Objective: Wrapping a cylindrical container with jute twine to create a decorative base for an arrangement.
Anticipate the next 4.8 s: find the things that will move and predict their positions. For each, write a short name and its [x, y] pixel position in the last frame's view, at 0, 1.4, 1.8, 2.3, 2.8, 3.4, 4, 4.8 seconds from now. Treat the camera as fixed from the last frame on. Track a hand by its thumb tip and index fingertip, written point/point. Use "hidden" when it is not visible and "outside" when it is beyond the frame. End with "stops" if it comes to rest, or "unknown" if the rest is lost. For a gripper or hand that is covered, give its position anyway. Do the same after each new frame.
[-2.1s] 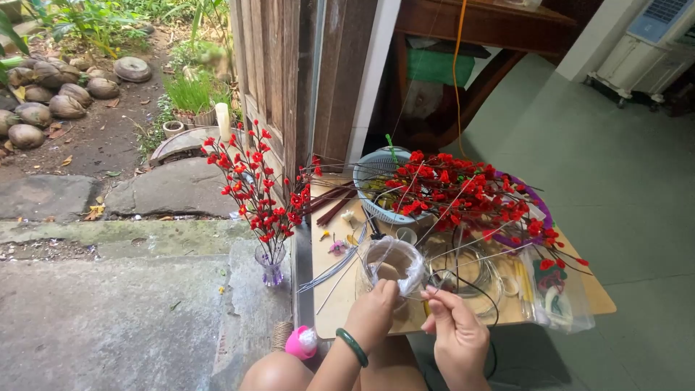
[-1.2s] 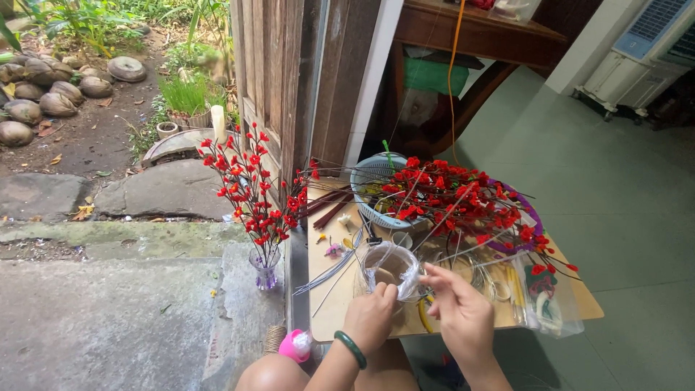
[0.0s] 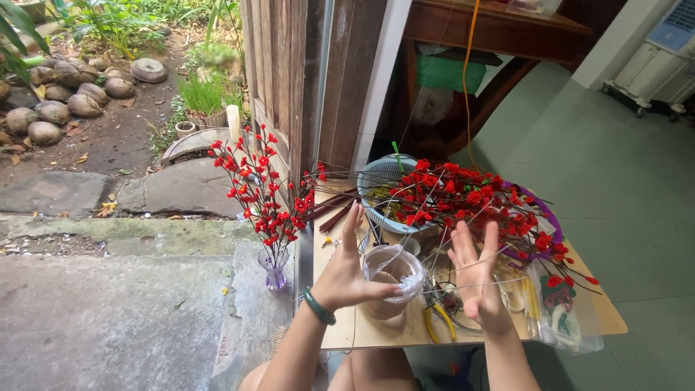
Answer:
left hand: [394, 291]/[356, 205] [404, 294]/[369, 205] [403, 298]/[368, 208] [380, 299]/[352, 212] [406, 324]/[408, 304] [402, 299]/[404, 292] [401, 300]/[405, 296] [396, 308]/[397, 288]
right hand: [476, 312]/[493, 224] [438, 288]/[466, 223] [435, 288]/[464, 223] [439, 301]/[480, 239] [445, 307]/[440, 292] [434, 292]/[423, 296] [440, 277]/[431, 283] [473, 310]/[465, 296]

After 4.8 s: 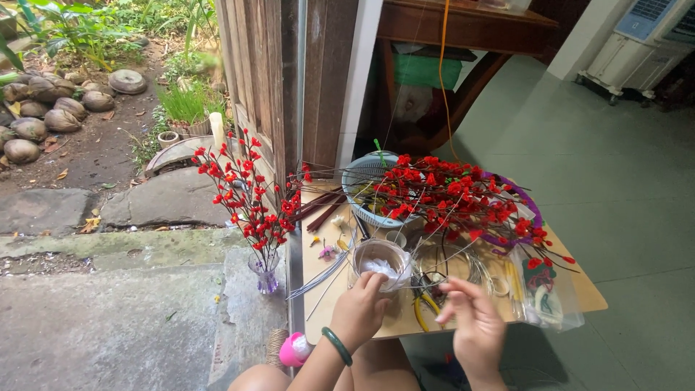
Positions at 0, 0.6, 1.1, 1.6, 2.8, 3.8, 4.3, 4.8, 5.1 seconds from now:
left hand: [385, 300]/[385, 281] [384, 291]/[383, 297] [382, 294]/[379, 297] [380, 297]/[376, 291] [375, 296]/[375, 298] [377, 319]/[378, 323] [395, 296]/[397, 280] stops
right hand: [456, 295]/[448, 283] [428, 274]/[418, 278] [430, 274]/[425, 262] [432, 281]/[421, 280] [426, 250]/[419, 263] [425, 284]/[417, 285] [422, 279]/[415, 290] [433, 272]/[423, 283] [434, 268]/[424, 275]

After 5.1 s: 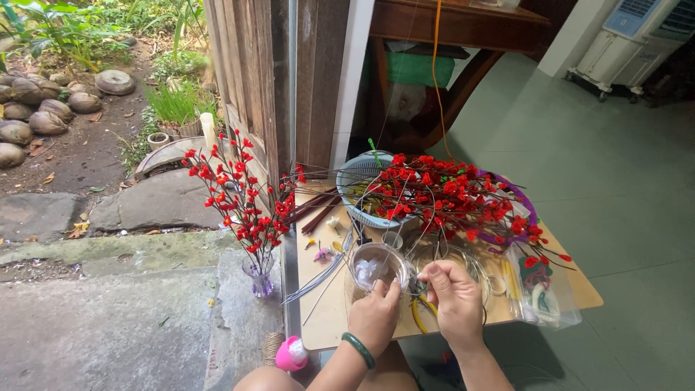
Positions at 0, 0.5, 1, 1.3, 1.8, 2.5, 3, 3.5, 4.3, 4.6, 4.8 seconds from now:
left hand: [392, 298]/[395, 281] [392, 301]/[395, 281] [391, 305]/[398, 273] [405, 332]/[397, 325] [405, 276]/[381, 166] [415, 246]/[395, 144] [427, 243]/[425, 153] [427, 248]/[420, 156] [437, 234]/[432, 206] [417, 228]/[420, 202] [411, 229]/[418, 172]
right hand: [432, 269]/[422, 277] [443, 262]/[438, 271] [440, 257]/[433, 250] [467, 280]/[475, 252] [421, 276]/[444, 163] [402, 221]/[410, 161] [398, 207]/[404, 165] [445, 186]/[435, 161] [470, 188]/[451, 176] [483, 192]/[458, 185] [484, 194]/[457, 186]

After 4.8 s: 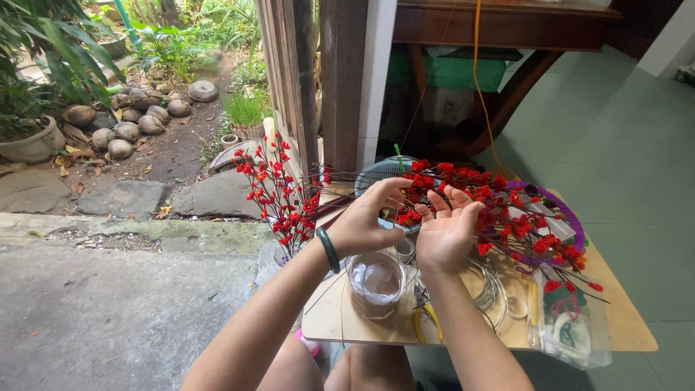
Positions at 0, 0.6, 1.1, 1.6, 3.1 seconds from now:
left hand: [400, 235]/[412, 180] [404, 241]/[416, 213] [405, 236]/[406, 233] [404, 235]/[413, 185] [406, 229]/[409, 225]
right hand: [483, 206]/[458, 196] [477, 204]/[459, 201] [475, 203]/[457, 201] [433, 254]/[434, 207] [458, 359]/[450, 350]

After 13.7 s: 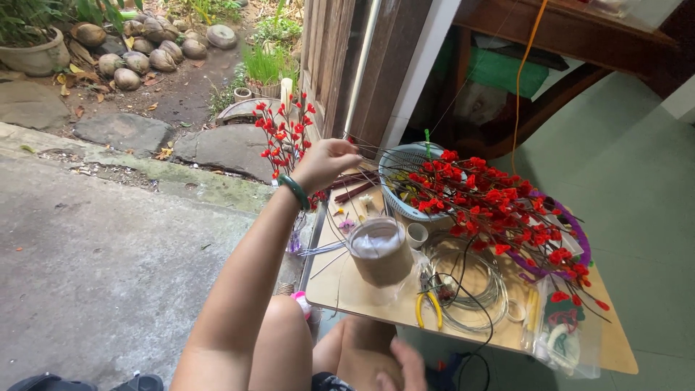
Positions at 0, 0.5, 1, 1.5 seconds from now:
jute-wrapped cylindrical container with wire spokes: [380, 251] [385, 284] [391, 286] [393, 289]
left hand: [363, 159]/[362, 158] [431, 248]/[429, 245] [452, 253]/[449, 254] [465, 265]/[464, 263]
right hand: [380, 378]/[393, 340] [366, 309]/[433, 266] [368, 302]/[423, 263] [369, 301]/[423, 261]

